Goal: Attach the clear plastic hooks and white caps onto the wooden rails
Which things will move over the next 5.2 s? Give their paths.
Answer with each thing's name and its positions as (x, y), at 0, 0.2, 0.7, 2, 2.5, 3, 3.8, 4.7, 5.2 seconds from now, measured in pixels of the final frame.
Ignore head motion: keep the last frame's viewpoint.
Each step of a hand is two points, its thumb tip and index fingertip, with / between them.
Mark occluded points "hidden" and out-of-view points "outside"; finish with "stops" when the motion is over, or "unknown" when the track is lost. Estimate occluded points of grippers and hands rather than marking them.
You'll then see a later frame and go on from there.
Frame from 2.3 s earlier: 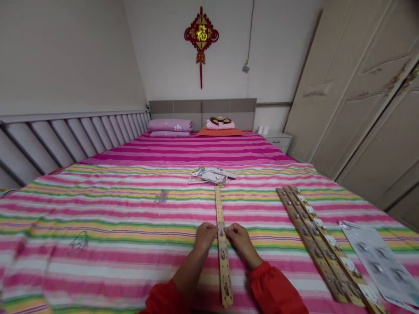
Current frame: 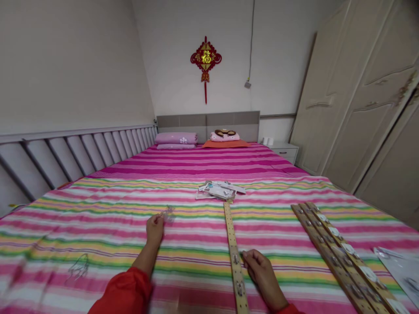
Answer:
perforated wooden rail: (235, 255) (235, 256) (236, 268) (239, 272) (239, 272) (239, 272) (236, 265) (236, 267) (235, 269)
clear plastic hook: (166, 217) (164, 218) (205, 264) (254, 307) (244, 290) (236, 242) (232, 238) stops
right hand: (244, 250)/(247, 263) (244, 250)/(247, 263) (247, 251)/(251, 264) (268, 300)/(266, 302) (261, 282)/(253, 271) (242, 243)/(246, 250) (236, 236)/(239, 242) stops

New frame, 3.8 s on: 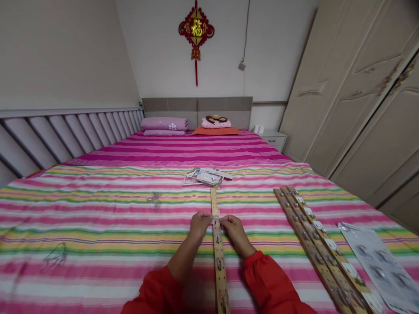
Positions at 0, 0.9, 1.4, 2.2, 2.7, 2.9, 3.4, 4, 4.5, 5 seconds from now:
perforated wooden rail: (218, 244) (219, 246) (218, 247) (219, 257) (220, 268) (221, 264) (220, 260) stops
clear plastic hook: (216, 221) (216, 221) (216, 221) (218, 239) (219, 251) stops
clear plastic hook: (153, 200) (153, 200) (153, 200) (153, 200) (153, 200) (153, 200) (153, 200) (153, 204) (186, 222) (221, 254)
left hand: (213, 216)/(211, 217) (213, 217)/(213, 219) (215, 216)/(211, 220) (213, 232)/(217, 245) (214, 245)/(220, 255) (204, 244)/(207, 246) (151, 212)/(150, 212) (155, 207)/(153, 210) (177, 231)/(181, 228) (208, 263)/(214, 260)
right hand: (220, 219)/(222, 224) (220, 218)/(223, 224) (219, 219)/(223, 224) (223, 234)/(224, 250) (226, 246)/(225, 259) (230, 245)/(231, 258) (232, 248)/(230, 257) (233, 247)/(232, 259) (236, 244)/(235, 256) (225, 268)/(223, 268)

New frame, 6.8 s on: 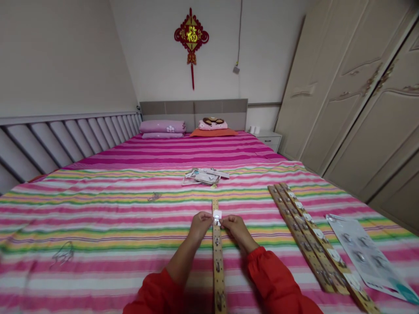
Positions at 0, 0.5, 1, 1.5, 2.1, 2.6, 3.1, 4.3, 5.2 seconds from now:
clear plastic hook: (156, 195) (156, 195) (156, 195) (156, 195) (156, 195) (156, 195) (155, 197) (184, 251) (188, 260)
clear plastic hook: (152, 199) (152, 199) (152, 199) (152, 199) (152, 199) (152, 199) (152, 199) (176, 256) (164, 270)
left hand: (215, 218)/(213, 218) (214, 220)/(213, 220) (214, 221)/(212, 221) (214, 221)/(211, 221) (201, 215)/(200, 216) (147, 199)/(145, 199) (153, 199)/(152, 201) (171, 254)/(174, 255) (173, 262)/(175, 263)
right hand: (219, 219)/(223, 225) (220, 219)/(224, 224) (220, 219)/(223, 225) (220, 220)/(223, 225) (224, 214)/(227, 226) (225, 214)/(226, 226) (226, 214)/(225, 224) (188, 237)/(187, 237) (188, 245)/(191, 249)

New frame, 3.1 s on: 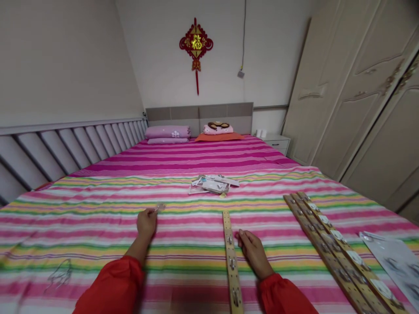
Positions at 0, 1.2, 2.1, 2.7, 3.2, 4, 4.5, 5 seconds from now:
clear plastic hook: (160, 208) (196, 289) (201, 304) (221, 274) (224, 277) (233, 286) (240, 293) outside
clear plastic hook: (157, 210) (187, 293) (174, 313) (174, 261) (173, 279) (175, 271) stops
left hand: (158, 210)/(157, 212) (180, 290)/(184, 291) (183, 303)/(185, 303) (174, 267)/(181, 261) (176, 273)/(179, 275) (211, 286)/(211, 273) (228, 294)/(233, 304) outside
right hand: (239, 229)/(239, 241) (201, 267)/(199, 266) (202, 278)/(205, 284) (225, 259)/(226, 264) (229, 264)/(229, 270) (243, 272)/(240, 274) (261, 287)/(253, 277) outside/(263, 312)

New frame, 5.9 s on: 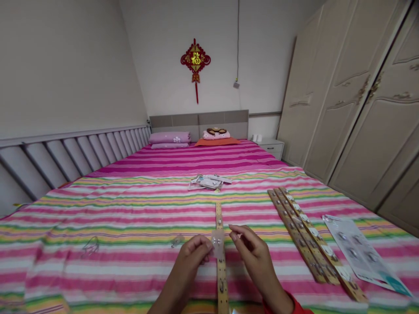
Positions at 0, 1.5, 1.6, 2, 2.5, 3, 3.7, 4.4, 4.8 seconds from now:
perforated wooden rail: (221, 261) (221, 261) (221, 261) (221, 261) (221, 261) (221, 261) (221, 243) stops
clear plastic hook: (218, 243) (219, 255) (219, 254) (221, 254) (224, 222) (220, 206) (219, 210) stops
left hand: (213, 242)/(209, 251) (210, 249)/(207, 252) (210, 248)/(207, 251) (214, 250)/(211, 252) (215, 220)/(214, 227) (218, 206)/(217, 206) (216, 208)/(217, 209) stops
right hand: (232, 235)/(227, 228) (234, 259)/(225, 253) (234, 259)/(225, 255) (234, 257)/(227, 256) (229, 222)/(232, 228) (224, 207)/(227, 213) stops

